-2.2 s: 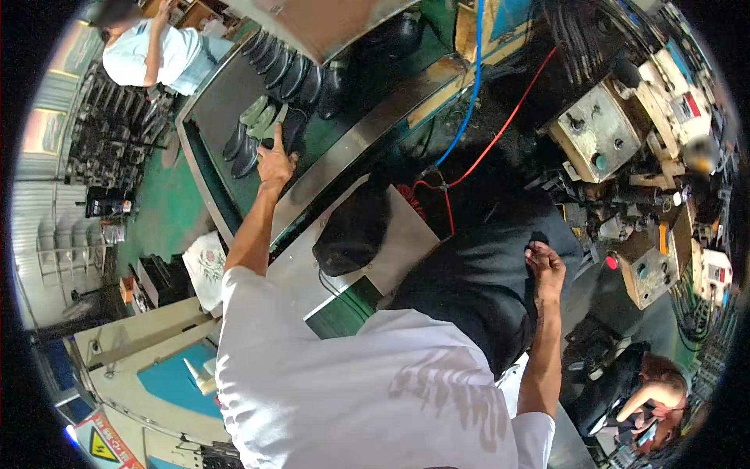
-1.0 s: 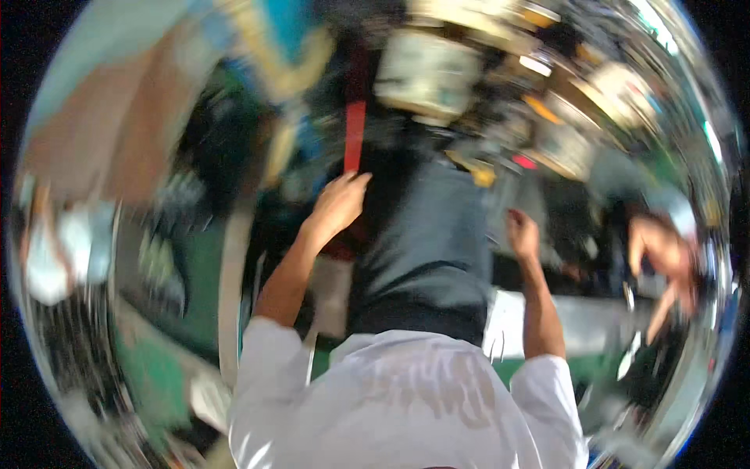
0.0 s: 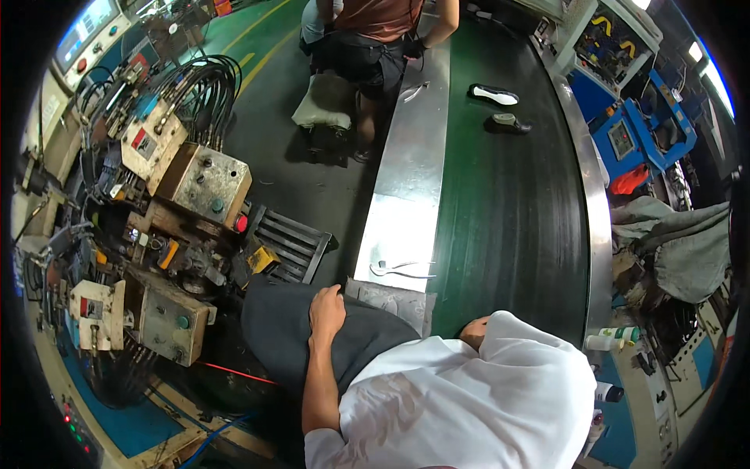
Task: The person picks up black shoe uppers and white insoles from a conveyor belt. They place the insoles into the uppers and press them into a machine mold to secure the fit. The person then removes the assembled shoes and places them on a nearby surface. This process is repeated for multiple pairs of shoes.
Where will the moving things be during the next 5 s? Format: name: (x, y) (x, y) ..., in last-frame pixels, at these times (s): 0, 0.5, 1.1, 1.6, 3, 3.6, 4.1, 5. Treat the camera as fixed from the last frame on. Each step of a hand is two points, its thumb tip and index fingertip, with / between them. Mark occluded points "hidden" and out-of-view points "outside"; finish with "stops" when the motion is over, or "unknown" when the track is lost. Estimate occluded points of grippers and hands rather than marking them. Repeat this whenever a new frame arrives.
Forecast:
left hand: (340, 296)/(338, 286) (339, 293)/(338, 284) (344, 291)/(343, 283) (344, 290)/(342, 281) (348, 288)/(347, 278) (350, 288)/(348, 278) (362, 279)/(364, 274) (395, 235)/(400, 222)
right hand: (487, 325)/(496, 327) (483, 325)/(497, 328) (456, 319)/(478, 307) (470, 311)/(494, 311) (478, 312)/(496, 318) (465, 315)/(481, 319) (468, 299)/(477, 299) (499, 140)/(509, 154)

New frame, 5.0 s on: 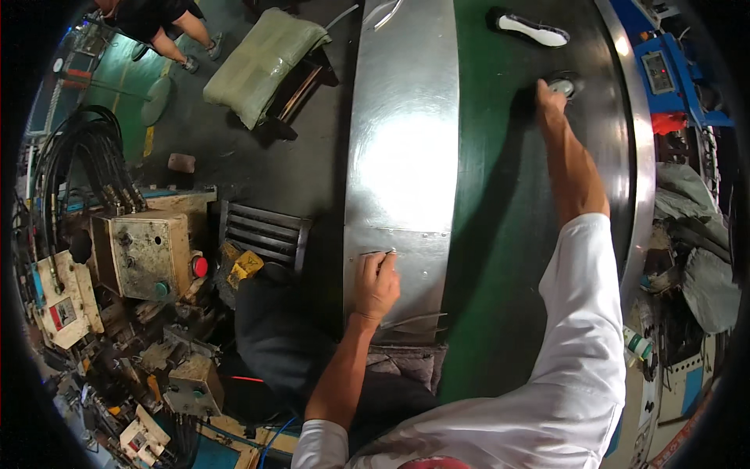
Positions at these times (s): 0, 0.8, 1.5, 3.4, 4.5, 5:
black shoe on last with white insole: (562, 87) (359, 451) outside (253, 466) (124, 404) (103, 389)
left hand: (389, 269)/(394, 253) (336, 342)/(368, 315) (234, 446)/(224, 435) (241, 427)/(227, 413) (255, 395)/(259, 393) (256, 368)/(250, 363)
right hand: (536, 76)/(548, 94) (414, 347)/(403, 332) (315, 441)/(285, 402) (300, 428)/(257, 403) (152, 382)/(130, 390) (121, 377)/(107, 378)

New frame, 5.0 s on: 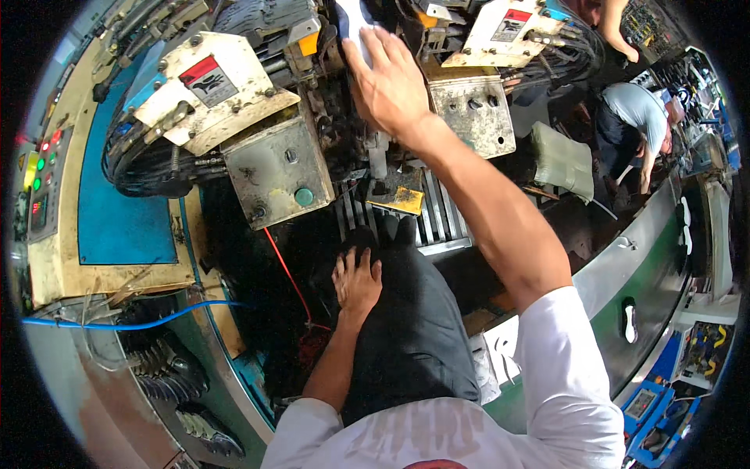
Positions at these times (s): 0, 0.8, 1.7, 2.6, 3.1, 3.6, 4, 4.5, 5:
black shoe on last with white insole: (357, 29) outside (381, 19) stops
black shoe on last with white insole: (629, 321) (629, 321) (629, 321) (625, 326) (586, 359) (532, 402) (486, 381) (445, 385) (424, 399)
left hand: (377, 264)/(366, 251) (377, 259)/(369, 246) (443, 267)/(460, 256) (529, 322)/(538, 317) (528, 317)/(537, 312) (500, 351)/(512, 341) (482, 320)/(489, 288) (433, 330)/(433, 301) (394, 392)/(392, 327)
right hand: (360, 73)/(352, 39) (345, 44)/(342, 3) (482, 438)/(479, 441) (617, 302)/(615, 309) (554, 384)/(556, 385) (521, 399)/(530, 396) (464, 381)/(482, 337) (444, 333)/(449, 306) (430, 371)/(437, 343)

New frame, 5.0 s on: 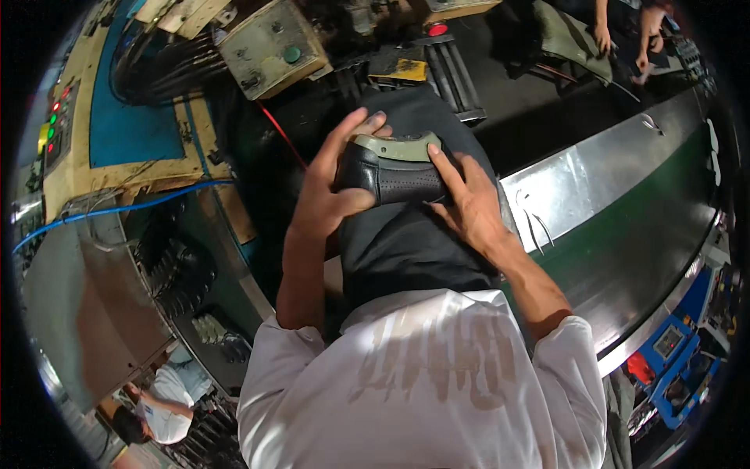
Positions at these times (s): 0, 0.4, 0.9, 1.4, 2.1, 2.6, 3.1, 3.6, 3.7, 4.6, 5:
black shoe on last with white insole: outside outside outside outside (282, 124) (316, 134) (341, 85) (331, 62) (319, 75) (220, 296) (228, 324)
black shoe on last with white insole: (396, 171) (389, 172) (365, 156) (471, 20) outside outside outside stops
left hand: (370, 187)/(364, 113) (376, 182)/(371, 148) (348, 129)/(346, 126) outside (298, 128)/(321, 99) (315, 143)/(353, 134) (339, 111)/(356, 104) (334, 92)/(359, 90) (322, 98)/(355, 95) (249, 285)/(229, 292) (257, 317)/(238, 309)
right hand: (435, 204)/(429, 147) (428, 198)/(413, 155) (421, 206)/(381, 174) (483, 119)/(476, 62) outside outside outside outside outside (395, 99)/(395, 100) (421, 90)/(419, 92)

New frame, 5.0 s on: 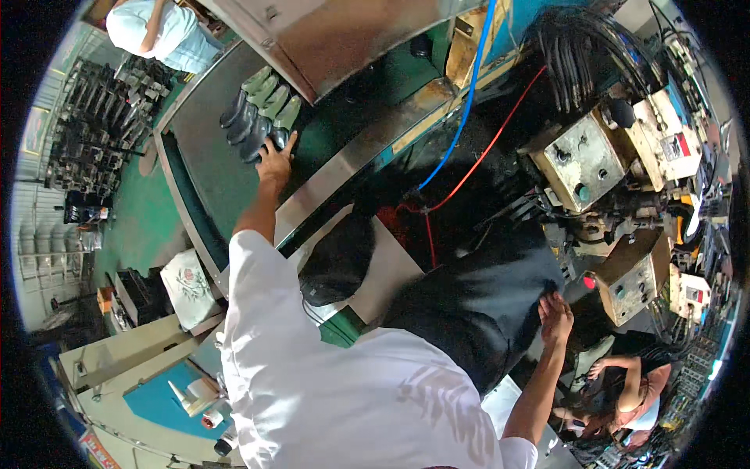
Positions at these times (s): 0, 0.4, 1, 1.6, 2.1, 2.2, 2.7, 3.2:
black shoe on last with white insole: (279, 129) (274, 110) stops
black shoe on last with white insole: (686, 223) (686, 223) (686, 223) (686, 223) (686, 223) (686, 223) (686, 223) (661, 234)
left hand: (287, 158)/(292, 131) (294, 165)/(283, 154) (516, 229)/(524, 218) (533, 279)/(543, 265) (527, 270)/(538, 258) (531, 259)/(537, 246) (595, 257)/(596, 237) (672, 212)/(664, 224)
right hand: (559, 297)/(555, 293) (567, 297)/(567, 293) (534, 271)/(546, 266) (537, 282)/(550, 280) (541, 280)/(550, 277) stops

